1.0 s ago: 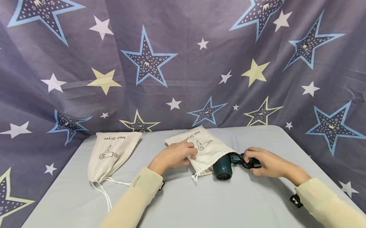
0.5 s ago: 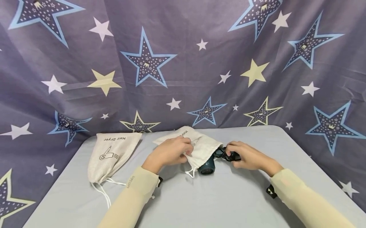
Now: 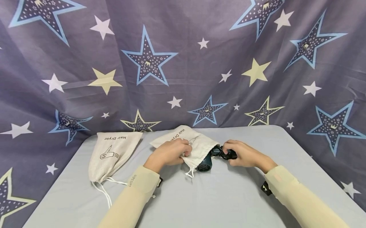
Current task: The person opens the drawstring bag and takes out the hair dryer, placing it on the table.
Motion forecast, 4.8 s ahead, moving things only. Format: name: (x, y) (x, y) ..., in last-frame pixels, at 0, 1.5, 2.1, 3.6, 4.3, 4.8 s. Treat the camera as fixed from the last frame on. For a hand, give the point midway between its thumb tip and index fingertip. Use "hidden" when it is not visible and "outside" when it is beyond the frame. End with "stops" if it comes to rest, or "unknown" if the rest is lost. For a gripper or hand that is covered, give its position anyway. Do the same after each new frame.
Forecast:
dark green hair dryer: (214, 153) (219, 159) (219, 159) (231, 165) (234, 151) (246, 135)
left hand: (177, 157) (186, 166) (190, 172) (190, 172) (189, 172) (187, 172)
right hand: (222, 157) (226, 163) (226, 168) (242, 174) (244, 161) (251, 148)

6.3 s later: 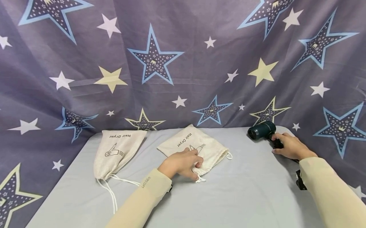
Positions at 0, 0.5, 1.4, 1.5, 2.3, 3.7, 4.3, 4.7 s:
dark green hair dryer: (269, 132) (269, 133) (274, 138) stops
cream drawstring bag: (116, 151) (116, 151) (116, 151) (116, 151) (116, 151) (116, 151) (120, 149) (122, 147)
left hand: (191, 173) (190, 173) (191, 173) (191, 173) (191, 173) (163, 142) (131, 136) (123, 141)
right hand: (266, 145) (264, 140) (232, 136) (224, 138) (207, 154) (204, 157) (204, 160) (208, 158)

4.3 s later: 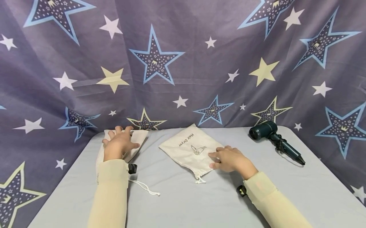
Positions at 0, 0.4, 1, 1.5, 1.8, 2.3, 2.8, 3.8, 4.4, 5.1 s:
cream drawstring bag: (193, 149) (194, 148) (200, 148) (206, 147) (206, 147) (209, 146) (218, 146) (229, 145) (230, 145) (233, 146)
cream drawstring bag: (122, 148) (124, 146) (125, 146) (125, 146) (126, 146) (128, 146) (135, 146) (144, 146) (150, 146) (153, 147)
left hand: (133, 136) (125, 140) (124, 140) (124, 140) (125, 139) (128, 137) (134, 135) (143, 135) (149, 135) (152, 135)
right hand: (205, 159) (209, 158) (223, 159) (216, 153) (211, 156) (215, 156) (226, 154) (238, 153) (230, 155) (236, 153)

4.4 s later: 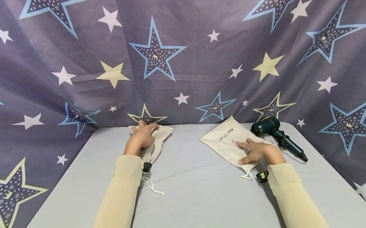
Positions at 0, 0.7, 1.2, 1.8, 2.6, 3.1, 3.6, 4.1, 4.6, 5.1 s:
cream drawstring bag: (152, 143) (154, 143) (161, 143) (166, 144) (166, 144) (170, 142) stops
left hand: (150, 131) (153, 132) (163, 134) (164, 139) (165, 150) (180, 150) (180, 151) (182, 153) (177, 162) (172, 161)
right hand: (232, 152) (238, 150) (238, 150) (238, 149) (234, 146) (232, 146) (224, 146) (210, 152) (185, 148) (177, 159)

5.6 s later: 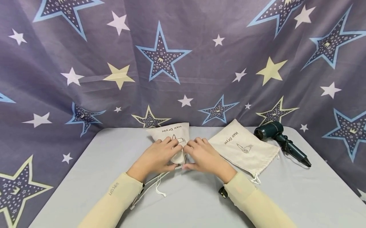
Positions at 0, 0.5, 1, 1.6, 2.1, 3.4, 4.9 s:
cream drawstring bag: (174, 140) (176, 137) (173, 130) (173, 129) stops
left hand: (174, 156) (171, 149) (168, 138) stops
right hand: (180, 159) (179, 151) (175, 138) (175, 137) (175, 136) (178, 137) (175, 136)

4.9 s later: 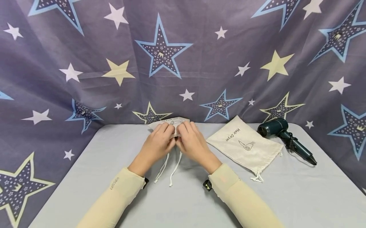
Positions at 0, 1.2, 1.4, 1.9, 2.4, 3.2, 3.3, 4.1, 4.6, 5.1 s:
left hand: (168, 134) (165, 140) (164, 139) (164, 139) (162, 141) (162, 140) (162, 140) (162, 140) (164, 146) (162, 147)
right hand: (175, 134) (180, 134) (181, 133) (186, 130) (188, 130) (190, 130) (190, 131) (189, 134) (185, 141) (189, 142)

